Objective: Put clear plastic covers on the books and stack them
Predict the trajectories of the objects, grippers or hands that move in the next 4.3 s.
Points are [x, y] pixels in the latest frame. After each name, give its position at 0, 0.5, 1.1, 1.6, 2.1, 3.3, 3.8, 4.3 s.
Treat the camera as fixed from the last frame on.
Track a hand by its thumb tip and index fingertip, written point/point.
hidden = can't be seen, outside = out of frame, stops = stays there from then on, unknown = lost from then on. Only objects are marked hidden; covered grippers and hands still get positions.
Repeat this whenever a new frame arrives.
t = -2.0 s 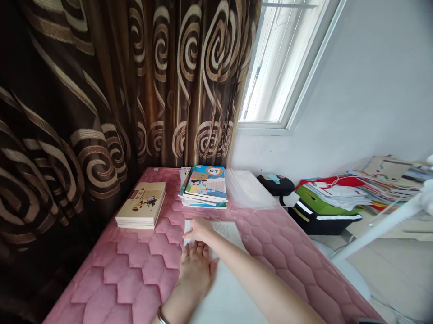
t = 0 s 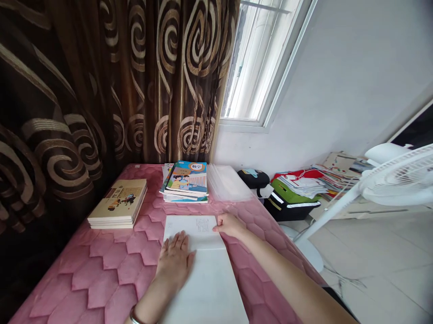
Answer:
cream illustrated paperback book: [203, 265] [202, 262] [199, 268] [196, 268] [193, 267] [193, 266] [196, 250] [190, 251]
left hand: [191, 251]/[188, 237] [192, 251]/[187, 236] [191, 250]/[187, 238] [194, 241]/[191, 228] [183, 228]/[182, 215] [185, 228]/[183, 215] [161, 233]/[156, 235] [150, 250]/[153, 249]
right hand: [214, 230]/[219, 228] [215, 231]/[221, 231] [178, 232]/[183, 221] [199, 230]/[205, 216] [199, 230]/[205, 216] [225, 289]/[228, 294] [225, 224]/[225, 228] [199, 216]/[198, 209]

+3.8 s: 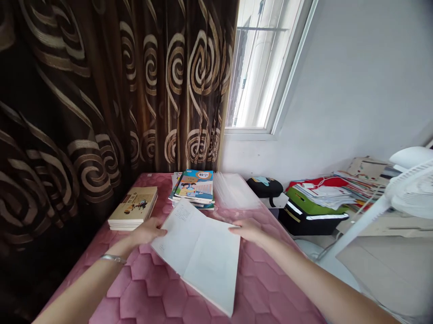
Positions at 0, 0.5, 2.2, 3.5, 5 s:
cream illustrated paperback book: [201, 252] [196, 252] [212, 256] stops
left hand: [170, 233]/[165, 235] [160, 247]/[162, 247] [220, 244]/[210, 226] [204, 238]/[200, 222] [210, 230]/[203, 217]
right hand: [230, 230]/[230, 233] [205, 221]/[204, 215] [221, 225]/[216, 228] [223, 238]/[218, 231] [224, 238]/[217, 232]

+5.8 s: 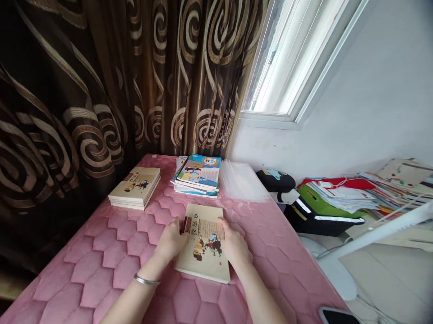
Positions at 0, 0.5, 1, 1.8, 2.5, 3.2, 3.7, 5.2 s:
cream illustrated paperback book: [204, 241] [203, 242] [202, 240] [202, 234] [198, 231] [209, 212] [199, 241] [202, 243]
left hand: [185, 234]/[185, 222] [183, 228]/[185, 225] [193, 228]/[188, 230] [194, 225]/[189, 221] [189, 221]/[184, 219] [179, 215]/[177, 214] [168, 213]/[168, 213] [173, 218]/[174, 213]
right hand: [224, 230]/[218, 220] [223, 226]/[218, 220] [223, 224]/[222, 221] [221, 220]/[219, 219] [210, 226]/[208, 227] [214, 211]/[216, 207] [198, 265]/[192, 256] [208, 182]/[206, 185]

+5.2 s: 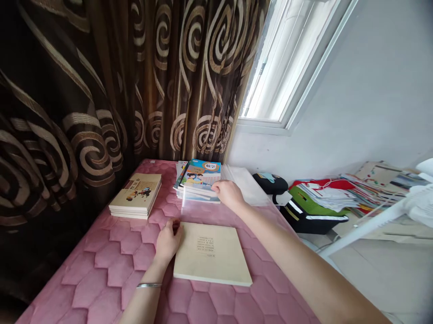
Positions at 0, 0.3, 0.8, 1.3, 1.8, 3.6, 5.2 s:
clear plastic book cover: [202, 205] [201, 206] [201, 208] [209, 212] [209, 212] [211, 211] [209, 209]
left hand: [180, 226]/[179, 221] [180, 226]/[182, 223] [180, 226]/[182, 223] [181, 226]/[183, 223] [182, 226]/[183, 223] [190, 210]/[187, 214] [191, 217]/[189, 211]
right hand: [215, 188]/[212, 191] [211, 185]/[211, 188] [207, 200]/[206, 197] [220, 282]/[216, 265] [222, 269]/[216, 268] [196, 242]/[194, 225] [228, 220]/[234, 208]

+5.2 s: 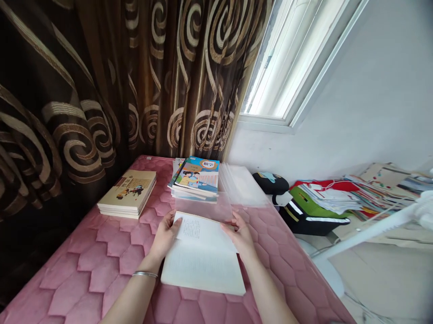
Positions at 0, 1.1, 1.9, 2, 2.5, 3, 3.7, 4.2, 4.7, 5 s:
right hand: [223, 223]/[229, 210] [226, 220]/[227, 214] [229, 224]/[230, 229] [228, 224]/[230, 230] [229, 222]/[233, 233] [227, 221]/[231, 233] [228, 219]/[229, 230] stops

